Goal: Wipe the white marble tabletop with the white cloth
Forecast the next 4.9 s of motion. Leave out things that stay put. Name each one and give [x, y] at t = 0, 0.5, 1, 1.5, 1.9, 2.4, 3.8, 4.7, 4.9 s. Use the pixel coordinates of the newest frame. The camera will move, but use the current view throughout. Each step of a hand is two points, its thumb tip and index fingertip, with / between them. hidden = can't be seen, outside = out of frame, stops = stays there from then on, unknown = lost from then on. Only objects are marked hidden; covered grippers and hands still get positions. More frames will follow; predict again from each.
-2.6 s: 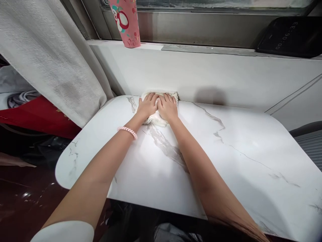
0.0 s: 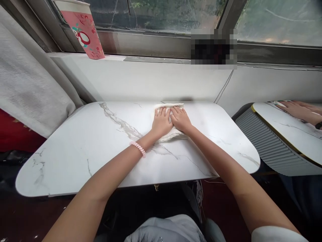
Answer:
white cloth: [170, 122] [187, 159] [191, 136] [194, 113] [205, 131] [237, 152] [189, 142] [155, 125] [153, 116]
left hand: [172, 118]/[169, 110] [192, 152]/[186, 136] [196, 130]/[191, 118] [198, 106]/[195, 101] [212, 126]/[206, 116] [245, 148]/[237, 133] [192, 138]/[191, 126] [156, 122]/[158, 112] [154, 112]/[156, 105]
right hand: [172, 115]/[170, 109] [188, 147]/[185, 134] [193, 125]/[189, 118] [197, 104]/[193, 100] [209, 122]/[204, 115] [242, 142]/[234, 132] [191, 134]/[190, 124] [157, 117]/[157, 110] [155, 108]/[154, 104]

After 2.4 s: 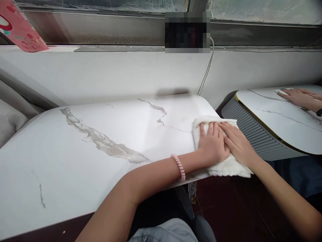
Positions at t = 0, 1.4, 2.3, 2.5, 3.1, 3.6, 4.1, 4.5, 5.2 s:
white cloth: [220, 147] [170, 144] [132, 128] [130, 117] [125, 116] [91, 175] [75, 147] [75, 121] [30, 152]
left hand: [228, 143]/[220, 126] [171, 139]/[171, 124] [132, 124]/[134, 112] [129, 113]/[132, 103] [124, 112]/[126, 102] [91, 171]/[95, 148] [72, 142]/[77, 127] [71, 115]/[77, 105] [26, 150]/[37, 132]
right hand: [224, 136]/[217, 126] [170, 134]/[170, 123] [131, 119]/[133, 110] [130, 108]/[130, 103] [124, 108]/[125, 101] [87, 165]/[92, 145] [71, 136]/[74, 124] [70, 111]/[74, 104] [18, 146]/[34, 130]

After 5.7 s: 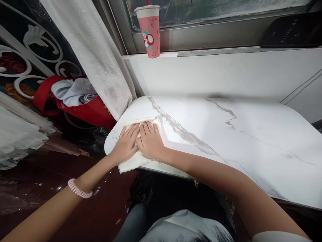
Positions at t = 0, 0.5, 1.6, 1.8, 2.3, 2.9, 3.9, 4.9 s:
white cloth: [140, 144] [162, 113] [172, 125] [176, 136] [200, 142] [209, 109] [248, 139] [265, 134]
left hand: [139, 142]/[142, 128] [162, 110]/[164, 102] [171, 121]/[171, 111] [176, 133]/[176, 121] [207, 138]/[204, 125] [215, 102]/[213, 96] [260, 135]/[253, 121] [281, 132]/[273, 119]
right hand: [138, 138]/[140, 125] [162, 106]/[165, 99] [172, 117]/[171, 110] [177, 129]/[175, 119] [206, 134]/[202, 124] [215, 100]/[210, 96] [258, 128]/[245, 119] [278, 126]/[267, 117]

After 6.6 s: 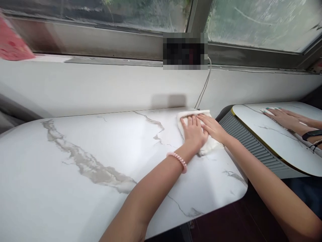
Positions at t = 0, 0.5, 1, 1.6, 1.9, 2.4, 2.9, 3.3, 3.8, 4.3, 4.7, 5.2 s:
white cloth: [199, 132] [215, 177] [175, 157] [160, 121] [155, 128] [125, 190] [99, 166] [99, 131] [99, 129] [79, 162] [27, 215] [28, 183]
left hand: [204, 126]/[196, 116] [223, 174]/[212, 151] [179, 152]/[175, 136] [159, 114]/[160, 108] [155, 124]/[155, 114] [129, 186]/[129, 160] [98, 165]/[102, 144] [98, 126]/[102, 116] [96, 125]/[100, 115] [74, 161]/[80, 141] [23, 216]/[44, 177] [16, 182]/[33, 157]
right hand: [200, 124]/[195, 117] [217, 167]/[209, 149] [175, 146]/[171, 135] [160, 112]/[158, 107] [155, 121]/[155, 114] [126, 180]/[130, 158] [97, 159]/[101, 142] [97, 122]/[99, 115] [98, 121]/[100, 113] [73, 156]/[80, 140] [10, 210]/[40, 175] [15, 177]/[31, 154]

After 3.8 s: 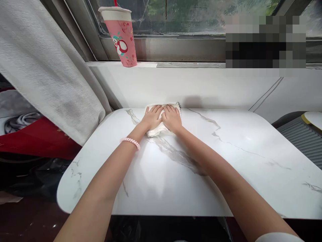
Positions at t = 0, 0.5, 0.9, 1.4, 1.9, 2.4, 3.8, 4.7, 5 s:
white cloth: [163, 120] [155, 142] [136, 169] [130, 150] [129, 120] [127, 119] [140, 137] [149, 118] [148, 131]
left hand: [163, 116]/[163, 108] [155, 141]/[155, 127] [137, 168]/[140, 147] [127, 147]/[130, 132] [129, 117]/[132, 108] [125, 116]/[128, 108] [139, 134]/[141, 123] [147, 114]/[149, 107] [146, 130]/[147, 119]
right hand: [165, 113]/[164, 107] [155, 136]/[156, 125] [133, 162]/[139, 145] [127, 143]/[130, 130] [127, 113]/[130, 107] [125, 113]/[128, 106] [140, 131]/[141, 121] [149, 112]/[149, 107] [147, 126]/[147, 118]

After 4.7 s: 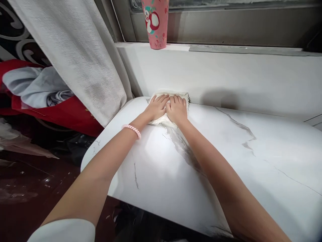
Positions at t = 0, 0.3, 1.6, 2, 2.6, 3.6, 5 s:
white cloth: [169, 110] [166, 124] [195, 123] [197, 113] [203, 129] [240, 162] [274, 187]
left hand: [167, 106]/[170, 99] [164, 123]/[167, 111] [197, 120]/[197, 108] [200, 109]/[200, 100] [207, 127]/[206, 114] [251, 159]/[245, 139] [298, 190]/[279, 160]
right hand: [170, 104]/[170, 98] [166, 120]/[166, 110] [199, 116]/[196, 109] [203, 106]/[198, 103] [209, 123]/[204, 115] [250, 154]/[240, 138] [295, 183]/[277, 158]

